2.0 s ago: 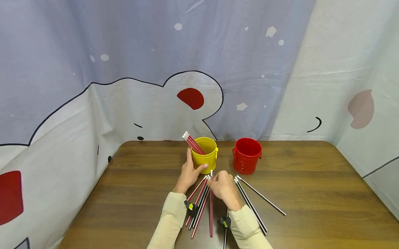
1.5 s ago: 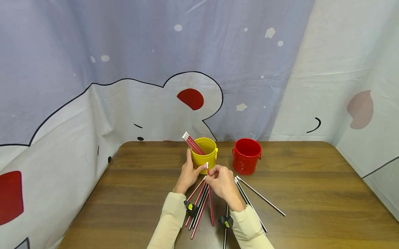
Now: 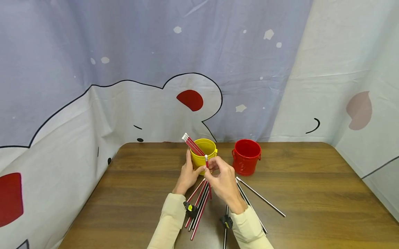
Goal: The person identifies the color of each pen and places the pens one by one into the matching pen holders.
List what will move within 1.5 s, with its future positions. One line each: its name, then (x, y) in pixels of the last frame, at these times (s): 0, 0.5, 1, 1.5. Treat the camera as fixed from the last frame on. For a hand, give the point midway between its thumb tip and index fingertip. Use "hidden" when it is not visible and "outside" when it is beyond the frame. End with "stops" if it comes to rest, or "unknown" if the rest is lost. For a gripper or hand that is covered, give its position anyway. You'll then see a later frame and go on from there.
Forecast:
red pencil with white eraser: (209, 178) (210, 167) (210, 154) (206, 140)
right hand: (206, 166) (209, 156) (208, 141) (205, 128)

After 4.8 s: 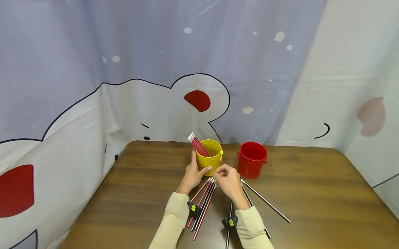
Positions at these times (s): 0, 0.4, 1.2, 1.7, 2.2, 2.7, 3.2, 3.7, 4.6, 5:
red pencil with white eraser: (204, 211) (204, 211) (204, 212) (214, 216) (216, 219) (216, 219) (214, 213) (214, 201) (214, 182) (213, 180)
right hand: (214, 171) (215, 184) (213, 193) (216, 195) (215, 196) (216, 196) (214, 189) (214, 176) (211, 167) (211, 167)

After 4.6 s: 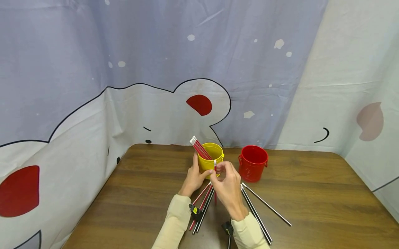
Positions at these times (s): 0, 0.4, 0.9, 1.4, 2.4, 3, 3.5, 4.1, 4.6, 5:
red pencil with white eraser: (216, 184) (215, 182) (213, 182) (215, 168) (214, 140) (213, 139) (213, 144) (212, 150) (209, 151) (208, 151)
right hand: (213, 169) (213, 169) (211, 168) (213, 156) (212, 127) (211, 125) (211, 133) (211, 145) (207, 149) (207, 151)

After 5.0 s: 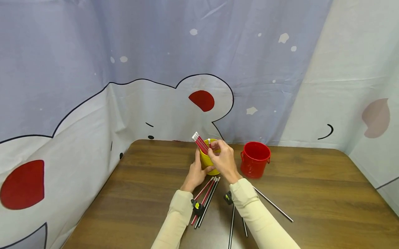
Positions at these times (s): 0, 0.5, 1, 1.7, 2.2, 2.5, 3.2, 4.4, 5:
red pencil with white eraser: (204, 201) (204, 201) (204, 201) (204, 201) (203, 201) (203, 201) (206, 198) (213, 181) (212, 177)
right hand: (210, 147) (216, 158) (214, 176) (210, 186) (210, 186) (210, 187) (212, 184) (217, 165) (214, 162)

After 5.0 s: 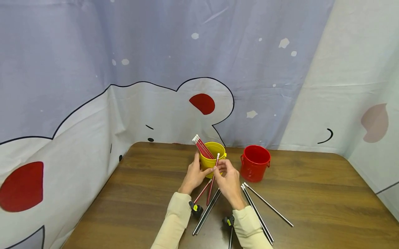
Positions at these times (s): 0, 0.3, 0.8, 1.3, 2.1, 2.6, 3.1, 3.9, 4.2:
red pencil with white eraser: (213, 180) (212, 178) (212, 177) (211, 178) (214, 168) (214, 157) (216, 147) (214, 136) (214, 135)
right hand: (215, 165) (212, 164) (211, 165) (209, 167) (212, 157) (213, 146) (215, 136) (213, 124) (213, 123)

